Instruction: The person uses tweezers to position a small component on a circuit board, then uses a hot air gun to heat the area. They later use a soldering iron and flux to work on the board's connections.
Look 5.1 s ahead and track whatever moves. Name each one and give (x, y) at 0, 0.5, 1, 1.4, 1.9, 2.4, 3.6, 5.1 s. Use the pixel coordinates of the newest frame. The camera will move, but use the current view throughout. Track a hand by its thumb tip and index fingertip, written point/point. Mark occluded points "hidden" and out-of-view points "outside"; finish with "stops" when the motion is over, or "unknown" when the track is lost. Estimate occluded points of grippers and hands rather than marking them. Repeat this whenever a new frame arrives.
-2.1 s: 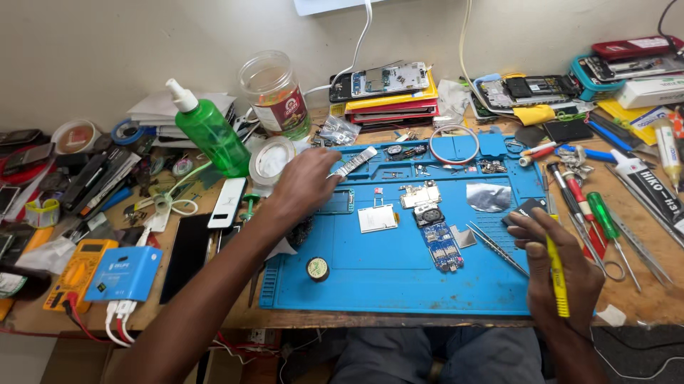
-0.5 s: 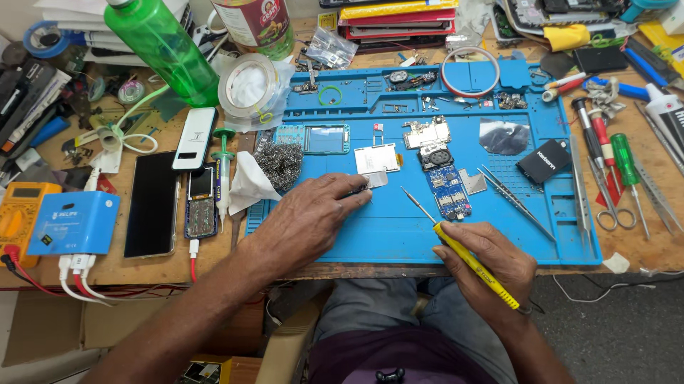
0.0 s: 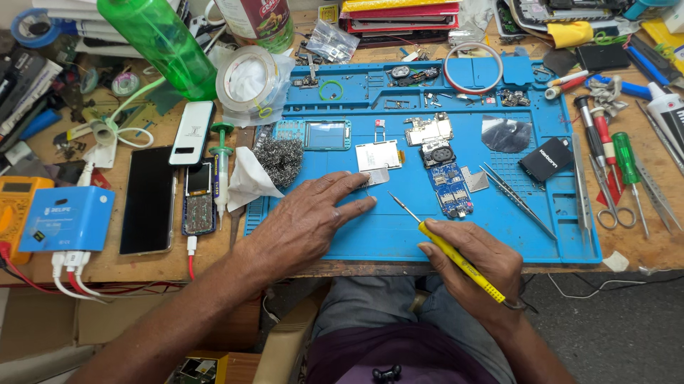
yellow soldering iron: (449, 250) (436, 252) (424, 252) (427, 254) (473, 254) (555, 233) (462, 262) (432, 258)
flat strip wound with solder wire: (366, 179) (359, 181) (347, 182) stops
left hand: (333, 215)/(371, 197) (330, 210)/(349, 182) (299, 237)/(280, 202) (298, 237)/(275, 203) (311, 230)/(289, 196) (449, 230)/(432, 144) (357, 243)/(362, 213) (363, 239)/(366, 215)
right hand: (423, 245)/(429, 221) (413, 247)/(416, 225) (404, 251)/(405, 228) (405, 251)/(407, 229) (450, 244)/(456, 223) (524, 231)/(532, 208) (440, 249)/(446, 233) (411, 247)/(415, 231)

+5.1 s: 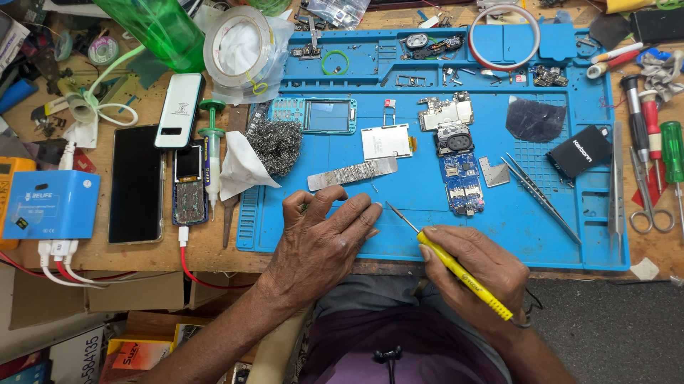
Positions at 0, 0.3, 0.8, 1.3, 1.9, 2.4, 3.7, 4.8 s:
yellow soldering iron: (449, 261) (449, 262) (452, 260) (448, 260) (449, 262) (512, 255) (476, 233) (514, 193)
left hand: (372, 236)/(375, 208) (372, 236)/(376, 208) (373, 235)/(377, 208) (373, 234)/(377, 208) (373, 235)/(376, 209) (343, 230)/(336, 198) (407, 218)/(405, 212) (438, 173)/(435, 169)
right hand: (425, 247)/(430, 230) (424, 248)/(430, 231) (426, 246)/(433, 229) (425, 247)/(431, 229) (425, 250)/(431, 232) (493, 240)/(492, 228) (440, 229)/(449, 208) (458, 215)/(509, 165)

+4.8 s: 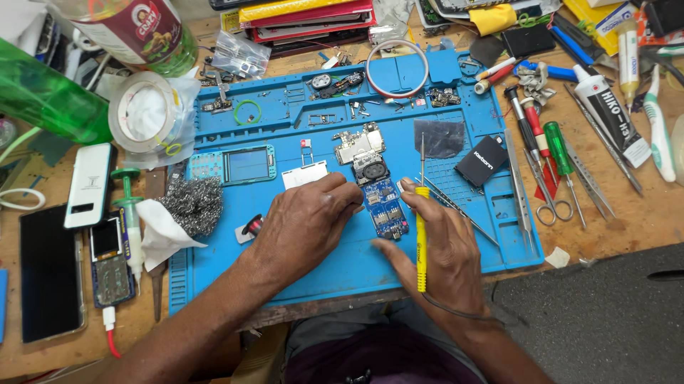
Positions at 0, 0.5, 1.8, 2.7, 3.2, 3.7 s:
yellow soldering iron: (422, 219) (430, 223) (412, 213) (478, 228) (462, 252) (526, 286)
blue phone circuit board: (382, 201) (377, 211) stops
left hand: (355, 208)/(352, 204) (358, 222)/(354, 214) (362, 220)/(362, 212) (360, 227)/(360, 218) stops
right hand: (381, 245)/(410, 195) (396, 247)/(409, 208) (379, 223)/(383, 200) (449, 220)/(455, 200) (433, 236)/(440, 223) (516, 279)/(513, 257)

